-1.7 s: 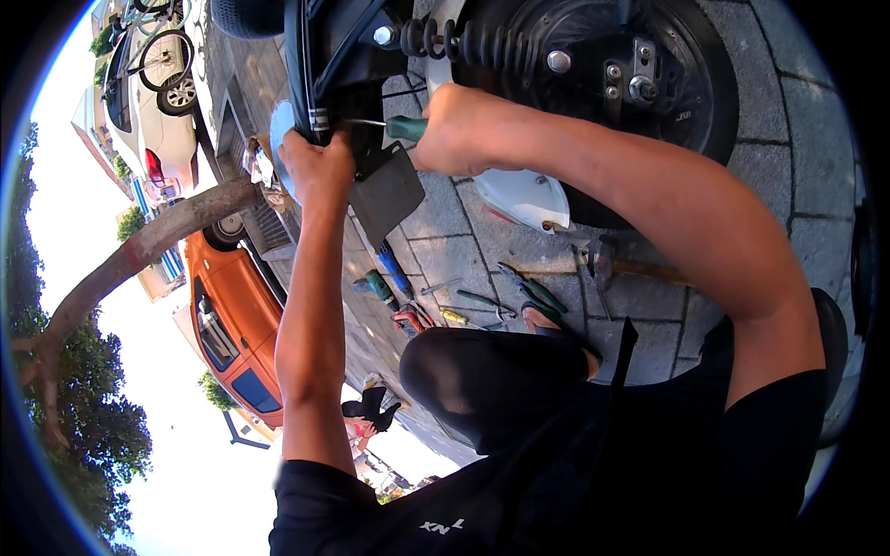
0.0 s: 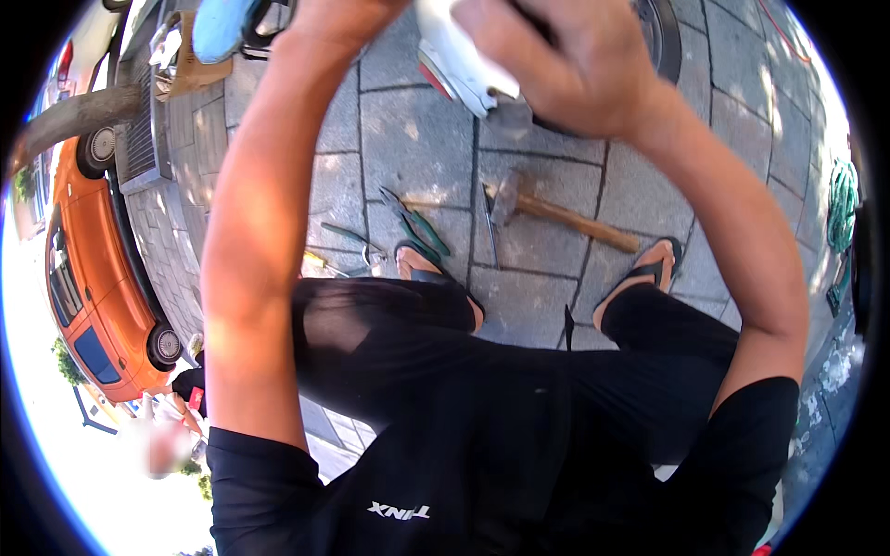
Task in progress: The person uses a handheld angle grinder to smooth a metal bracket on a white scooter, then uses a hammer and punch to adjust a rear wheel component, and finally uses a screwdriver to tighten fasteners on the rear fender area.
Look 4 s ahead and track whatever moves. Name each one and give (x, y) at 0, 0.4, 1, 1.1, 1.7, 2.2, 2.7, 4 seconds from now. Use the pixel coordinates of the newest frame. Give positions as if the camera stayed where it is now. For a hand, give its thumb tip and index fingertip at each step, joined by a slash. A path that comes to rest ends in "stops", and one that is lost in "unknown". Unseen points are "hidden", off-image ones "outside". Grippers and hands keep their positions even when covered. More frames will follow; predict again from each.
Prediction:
wooden-handled hammer: (549, 211) (519, 202) (523, 198) (524, 195) (582, 74) (578, 10) outside (545, 10)
right hand: (463, 36)/(503, 38) (529, 212)/(535, 189) (531, 217)/(539, 191) (532, 212)/(538, 189) (566, 99)/(578, 118) (546, 2)/(532, 31) outside outside

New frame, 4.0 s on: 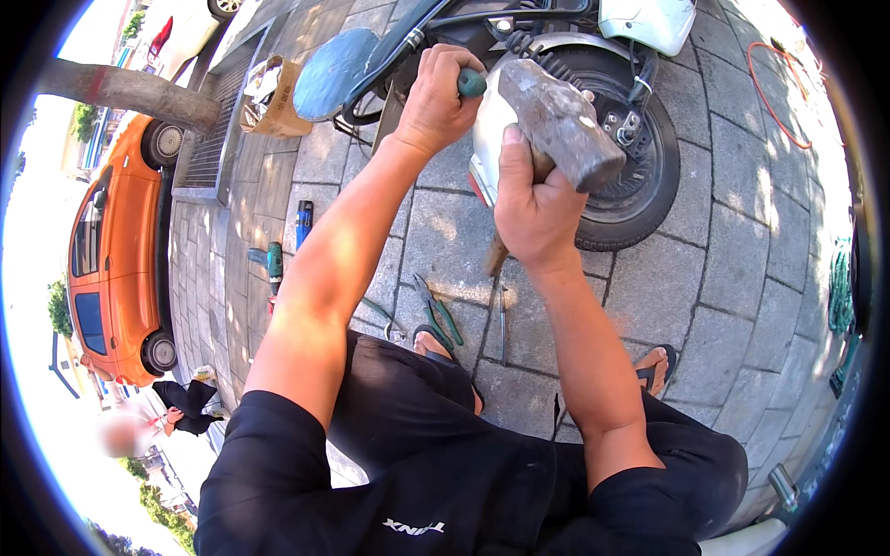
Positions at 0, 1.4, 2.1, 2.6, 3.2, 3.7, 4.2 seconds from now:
green-handled screwdriver: (469, 83) (451, 100) (463, 119) (472, 115) (493, 88) (480, 99) (478, 101)
wooden-handled hammer: (548, 146) (486, 161) (503, 188) (509, 183) (512, 183) (523, 168) (519, 167)
left hand: (476, 86)/(477, 65) (465, 107)/(463, 85) (465, 118)/(478, 99) (470, 116)/(485, 100) (482, 91)/(499, 74) (476, 99)/(491, 83) (471, 102)/(493, 84)
right hand: (504, 134)/(511, 110) (451, 192)/(467, 177) (480, 196)/(477, 192) (492, 191)/(485, 191) (496, 190)/(492, 192) (507, 175)/(504, 174) (503, 175)/(500, 175)

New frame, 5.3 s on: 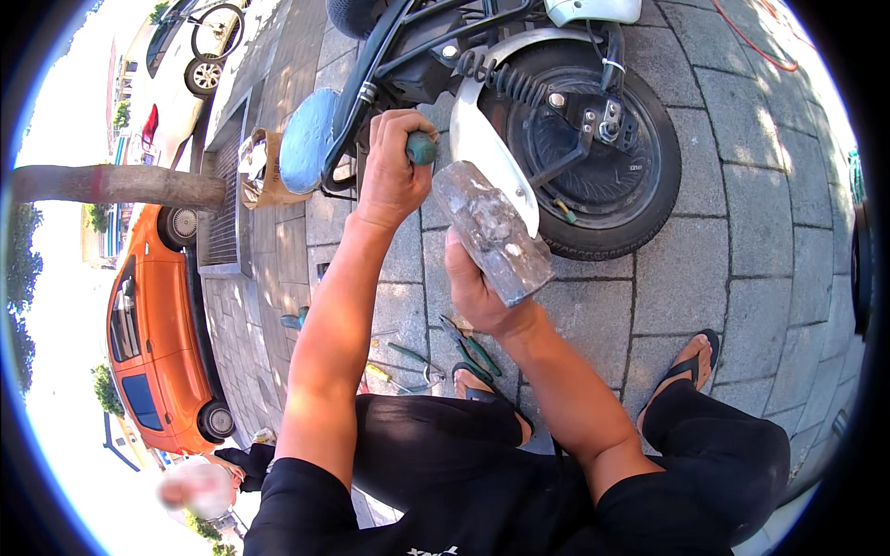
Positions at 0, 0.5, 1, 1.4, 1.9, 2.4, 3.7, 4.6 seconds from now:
green-handled screwdriver: (419, 147) (415, 160) (408, 158) (409, 157) (420, 166) stops
wooden-handled hammer: (491, 236) (492, 235) (456, 212) (439, 214) (455, 251) (461, 243) (466, 247) (473, 242)
left hand: (422, 147)/(428, 128) (413, 160)/(423, 139) (424, 159)/(419, 136) (418, 163)/(419, 141) (424, 169)/(431, 145) (417, 168)/(431, 144) stops
right hand: (445, 245)/(450, 228) (451, 247)/(450, 234) (434, 244)/(447, 226) (429, 250)/(443, 226) (434, 280)/(449, 253) (435, 272)/(451, 245) (433, 273)/(446, 243) (444, 262)/(453, 234)

